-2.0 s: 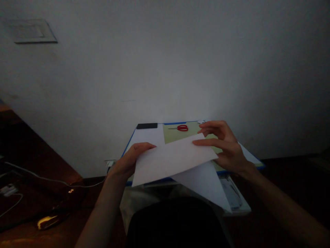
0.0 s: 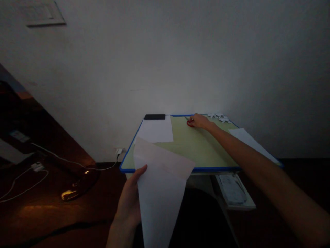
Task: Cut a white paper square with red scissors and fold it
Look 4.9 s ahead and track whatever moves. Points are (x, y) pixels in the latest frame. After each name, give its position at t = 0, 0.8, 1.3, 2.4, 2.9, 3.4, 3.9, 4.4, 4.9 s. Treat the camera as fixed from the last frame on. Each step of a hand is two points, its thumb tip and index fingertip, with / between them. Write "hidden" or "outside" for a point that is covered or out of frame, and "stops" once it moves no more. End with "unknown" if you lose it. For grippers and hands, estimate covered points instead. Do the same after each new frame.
folded white paper sheet: (161, 185) (172, 151) (176, 149) (179, 147) (179, 153) (184, 161) (179, 158) (186, 157) (186, 158)
red-handled scissors: (190, 121) (201, 129) (234, 188) (208, 203) (204, 200) stops
left hand: (150, 168)/(158, 165) (178, 139)/(172, 130) (180, 135)/(173, 129) (184, 129)/(178, 118) (186, 133)/(181, 121) (192, 140)/(187, 127) (188, 142)/(185, 136) (198, 144)/(194, 130) (194, 182)/(190, 199)
right hand: (190, 126)/(190, 122) (200, 131)/(200, 126) (233, 200)/(225, 177) (193, 201)/(192, 182) (192, 202)/(192, 180) (192, 196)/(200, 207) (192, 193)/(187, 191) (195, 188)/(188, 190) (193, 191)/(188, 192)

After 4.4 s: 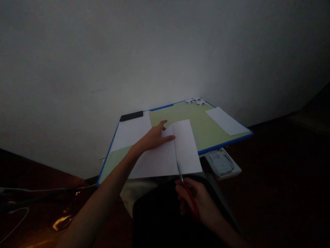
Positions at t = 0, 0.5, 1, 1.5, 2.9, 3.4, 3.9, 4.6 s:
folded white paper sheet: (166, 153) (165, 154) (162, 156) (159, 161) (171, 162) stops
red-handled scissors: (186, 189) (188, 189) (188, 190) (186, 194) (192, 195) stops
left hand: (175, 137)/(169, 123) (175, 177)/(176, 194) (177, 171)/(178, 178) (175, 173)/(176, 181) (183, 180)/(182, 180) (183, 179)/(184, 185) (183, 178)/(183, 184) (183, 176)/(183, 182)
right hand: (176, 183)/(174, 185) (175, 186)/(174, 187) (174, 191)/(174, 189) (172, 194)/(173, 188) (180, 192)/(183, 199) stops

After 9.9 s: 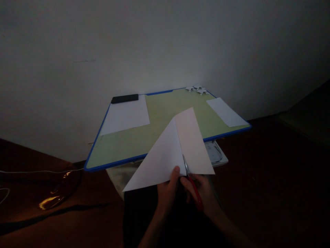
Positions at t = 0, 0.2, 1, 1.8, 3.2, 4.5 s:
left hand: (178, 168)/(175, 175) (179, 167)/(176, 174) (181, 167)/(178, 183) (181, 167)/(178, 175) (182, 166)/(179, 169) (182, 166)/(179, 167)
right hand: (178, 179)/(184, 187) (178, 180)/(184, 187) (179, 176)/(187, 189) stops

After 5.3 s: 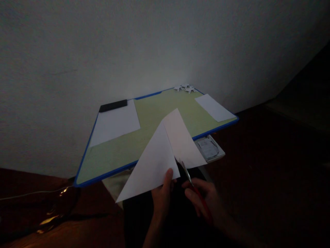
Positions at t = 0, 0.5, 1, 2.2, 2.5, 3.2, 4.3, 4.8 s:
folded white paper sheet: (162, 154) (163, 156) (168, 159) (166, 162) (165, 162) (165, 165) (167, 164) (169, 160)
red-handled scissors: (194, 187) (192, 188) (187, 179) (186, 178) (186, 179) (187, 177) stops
left hand: (172, 170)/(171, 176) (172, 171)/(171, 182) (177, 175)/(174, 180) (174, 177)/(174, 186) (175, 177)/(174, 187) (175, 178)/(175, 180) (178, 179)/(175, 180) (114, 195)/(131, 179)
right hand: (181, 189)/(181, 191) (178, 186)/(176, 185) (175, 179)/(177, 186) (173, 179)/(175, 184) (173, 180)/(176, 185) (174, 176)/(176, 182) (175, 175)/(181, 186) (177, 172)/(184, 186)

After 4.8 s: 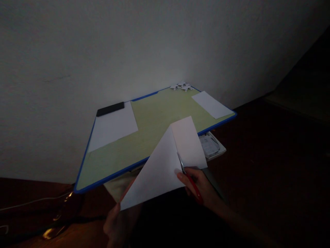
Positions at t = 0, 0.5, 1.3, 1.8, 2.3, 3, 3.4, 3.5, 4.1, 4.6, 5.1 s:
folded white paper sheet: (168, 161) (169, 162) (167, 165) (167, 166) (166, 164) (164, 168) stops
red-handled scissors: (188, 176) (190, 174) (190, 178) (191, 181) (190, 182) stops
left hand: (116, 200)/(133, 181) (113, 192)/(136, 173) (160, 167)/(167, 160) (167, 163)/(165, 172) (165, 163)/(167, 156) (168, 159)/(164, 166) stops
right hand: (176, 172)/(185, 186) (178, 171)/(185, 184) (179, 178)/(187, 189) (179, 183)/(183, 190) (178, 187)/(187, 193) (176, 187)/(186, 196) (175, 186)/(185, 195) (175, 186)/(186, 196) (176, 185)/(185, 195) (176, 186)/(186, 196) (178, 188)/(184, 195)

